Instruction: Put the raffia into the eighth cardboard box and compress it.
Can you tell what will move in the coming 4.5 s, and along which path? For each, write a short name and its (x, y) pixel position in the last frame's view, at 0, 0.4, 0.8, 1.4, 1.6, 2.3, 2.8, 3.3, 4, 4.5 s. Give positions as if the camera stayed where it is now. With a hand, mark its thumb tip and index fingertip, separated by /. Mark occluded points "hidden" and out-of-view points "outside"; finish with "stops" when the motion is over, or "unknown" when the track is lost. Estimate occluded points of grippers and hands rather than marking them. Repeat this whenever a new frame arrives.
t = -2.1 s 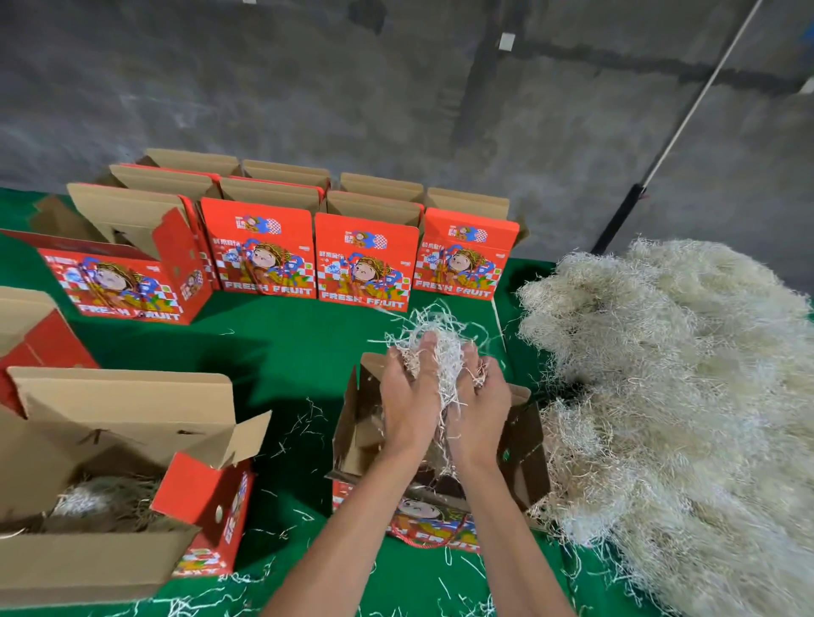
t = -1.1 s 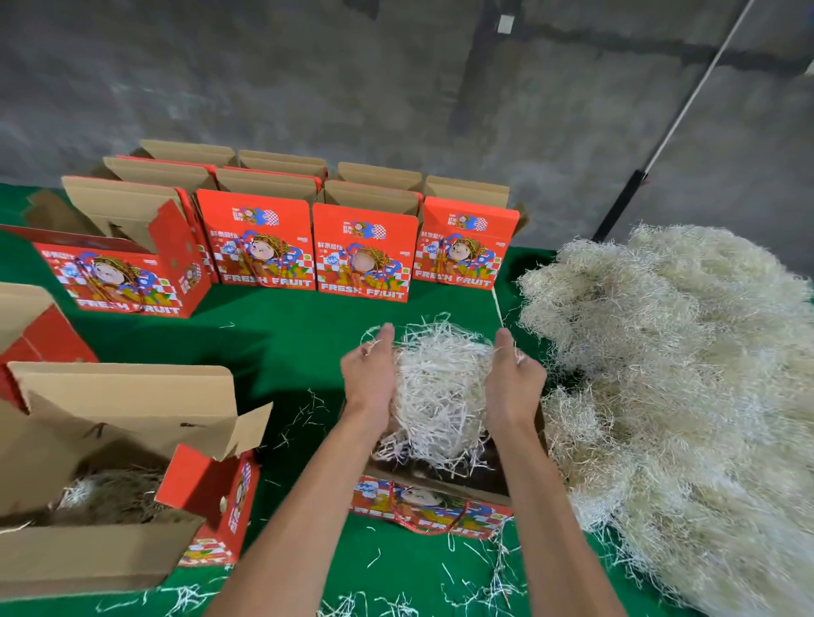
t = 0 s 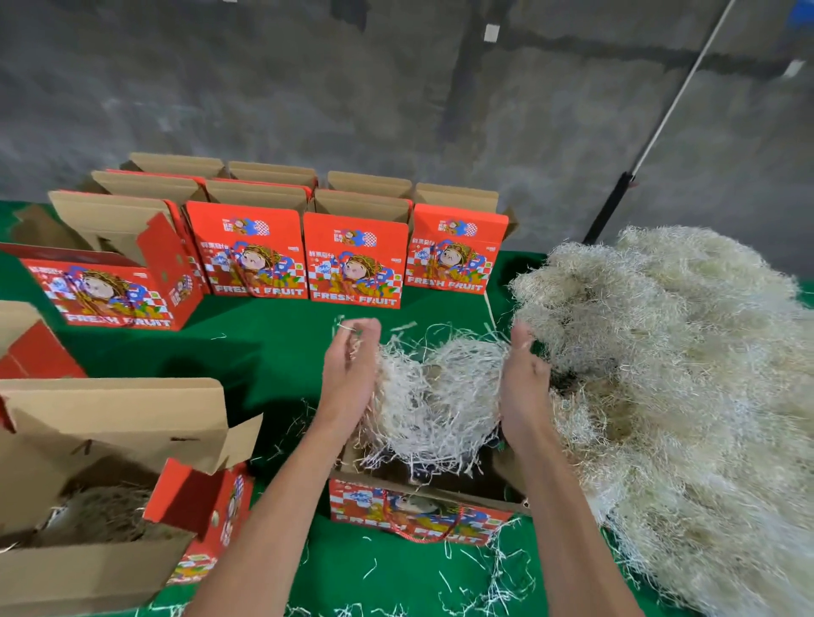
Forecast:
bunch of white raffia: (435, 405) (440, 395) (425, 339) (427, 374) (431, 385) (494, 390) (442, 418) (435, 398) (427, 381) (427, 383)
left hand: (379, 320)/(384, 328) (418, 331)/(417, 330) (414, 341)/(415, 354) (314, 337)/(328, 337) (349, 327)/(356, 328) (375, 372)/(396, 346) (419, 300)/(435, 318) (398, 286)/(399, 304) (410, 327)/(393, 328) (397, 342)/(347, 330)
right hand: (522, 322)/(513, 375) (509, 290)/(462, 311) (453, 330)/(451, 341) (543, 334)/(516, 362) (525, 318)/(492, 358) (540, 272)/(508, 271) (441, 297)/(453, 335) (505, 275)/(476, 314) (494, 334)/(480, 384) (546, 310)/(534, 354)

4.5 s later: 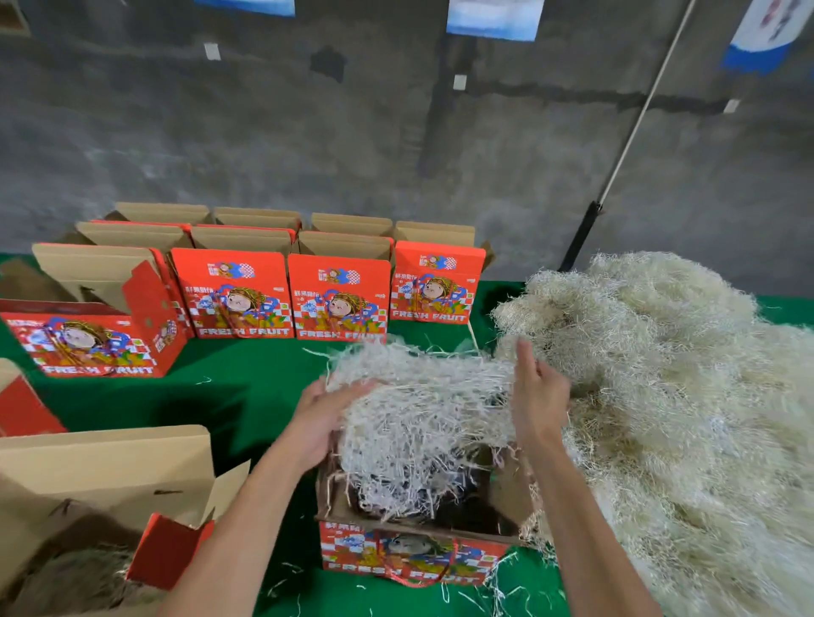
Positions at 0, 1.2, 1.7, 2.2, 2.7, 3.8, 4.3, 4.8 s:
bunch of white raffia: (413, 420) (408, 439) (371, 423) (394, 432) (404, 431) (419, 445) (422, 480) (427, 494)
left hand: (382, 381)/(333, 370) (407, 397)/(374, 393) (325, 390)/(340, 387) (403, 401)/(351, 402) (400, 400)/(382, 395) (389, 435)/(356, 434) (380, 474)/(375, 443) (397, 489)/(403, 480)
right hand: (521, 342)/(514, 385) (426, 401)/(426, 391) (467, 384)/(465, 371) (425, 413)/(427, 420) (416, 414)/(432, 376) (456, 385)/(452, 389) (468, 433)/(455, 421) (452, 474)/(443, 469)

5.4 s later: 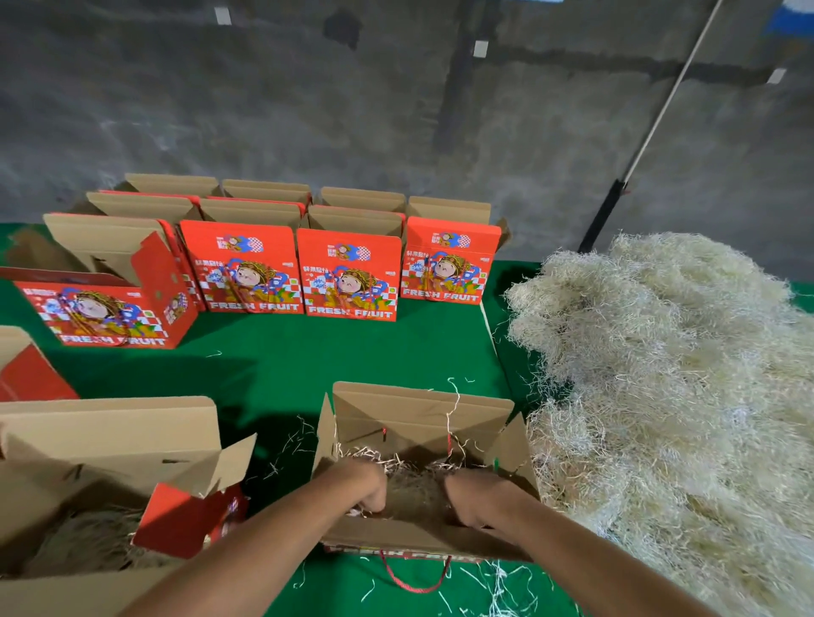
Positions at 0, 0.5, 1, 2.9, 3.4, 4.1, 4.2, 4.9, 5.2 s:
bunch of white raffia: (415, 490) (406, 512) (414, 508) (423, 518) (424, 517) (425, 518) (424, 518) (412, 519) (422, 505)
left hand: (365, 493)/(362, 478) (368, 524)/(375, 513) (381, 492)/(386, 478) (368, 515)/(367, 511) (377, 505)/(391, 487) (388, 507)/(399, 497) (374, 520)/(384, 508) (359, 514)/(381, 486) (391, 485)/(396, 479)
right hand: (467, 506)/(462, 501) (427, 534)/(421, 504) (449, 503)/(440, 493) (452, 511)/(453, 513) (437, 512)/(431, 510) (448, 504)/(448, 493) (452, 517)/(454, 511) (438, 536)/(435, 482) (460, 486)/(453, 478)

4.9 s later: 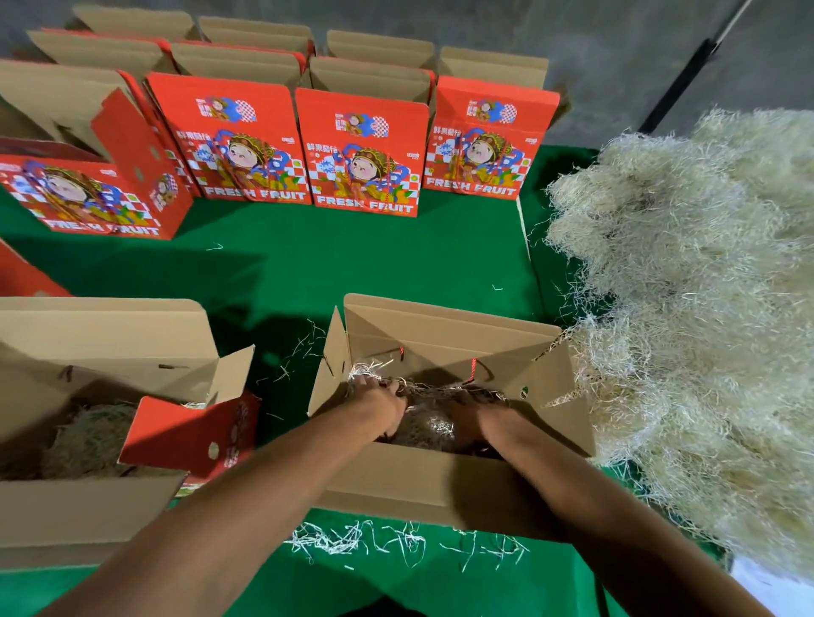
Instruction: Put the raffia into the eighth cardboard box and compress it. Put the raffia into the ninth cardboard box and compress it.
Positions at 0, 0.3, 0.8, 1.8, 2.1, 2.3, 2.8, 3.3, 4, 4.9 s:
bunch of white raffia: (426, 420) (437, 411) (100, 302) stops
red cardboard fruit box: (445, 420) (445, 420) (462, 410) (419, 333) (358, 294) (319, 282) (212, 283) (171, 300) (150, 289) (150, 289)
left hand: (373, 423)/(396, 395) (407, 400)/(412, 393) (474, 341)/(493, 283) (410, 300)/(391, 242) (316, 271)/(295, 247) (268, 260)/(259, 252) (146, 275)/(144, 264) (112, 295)/(117, 296) (216, 192)/(218, 203) (347, 122)/(347, 83)
right hand: (453, 446)/(452, 393) (482, 405)/(474, 396) (543, 360)/(562, 328) (519, 306)/(513, 319) (452, 263)/(451, 281) (404, 251)/(406, 265) (280, 240)/(284, 255) (231, 249)/(230, 267) (259, 195)/(245, 186) (396, 128)/(395, 98)

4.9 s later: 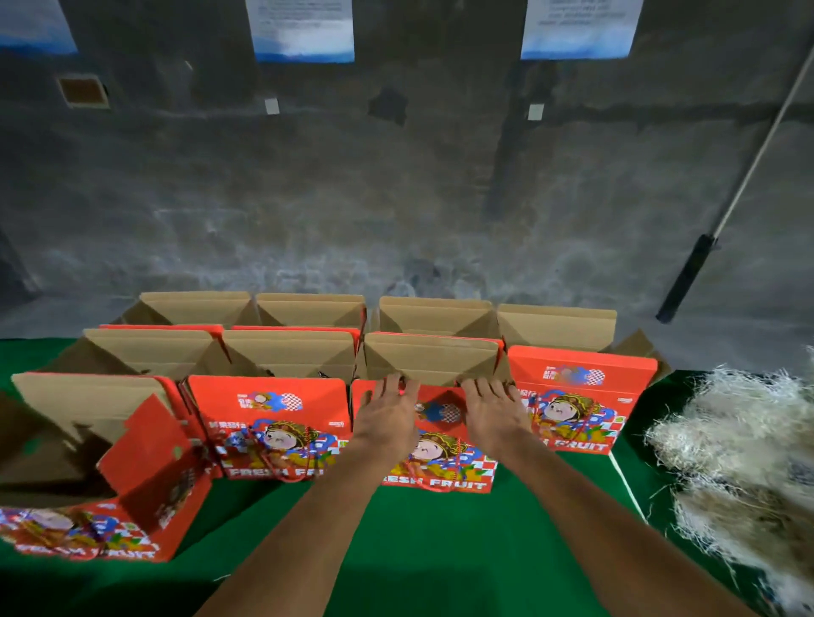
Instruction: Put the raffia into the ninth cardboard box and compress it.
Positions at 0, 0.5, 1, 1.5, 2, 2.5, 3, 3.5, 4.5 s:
red cardboard fruit box: (426, 420) (479, 514) outside outside outside stops
left hand: (414, 423)/(413, 376) (516, 489)/(506, 493) outside unknown
right hand: (472, 417)/(466, 380) (550, 518)/(514, 460) outside unknown

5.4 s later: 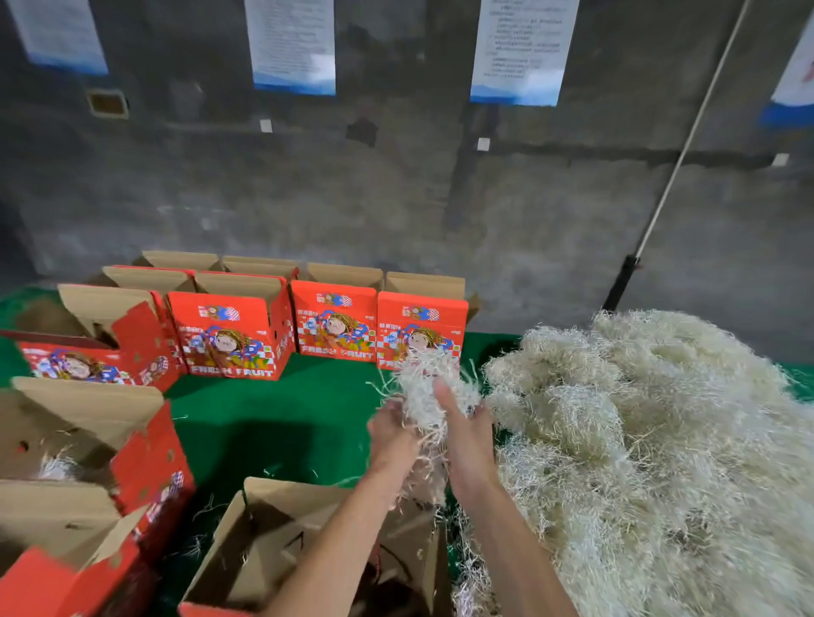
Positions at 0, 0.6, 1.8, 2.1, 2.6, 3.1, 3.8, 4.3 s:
bunch of white raffia: (430, 401) (380, 386) (373, 415) (372, 410) (370, 401) (377, 380) (353, 418) (354, 427)
left hand: (411, 423)/(411, 406) (367, 391)/(366, 399) (331, 384)/(328, 386) unknown
right hand: (439, 380)/(473, 391) (402, 395)/(399, 390) (435, 372)/(420, 397) unknown

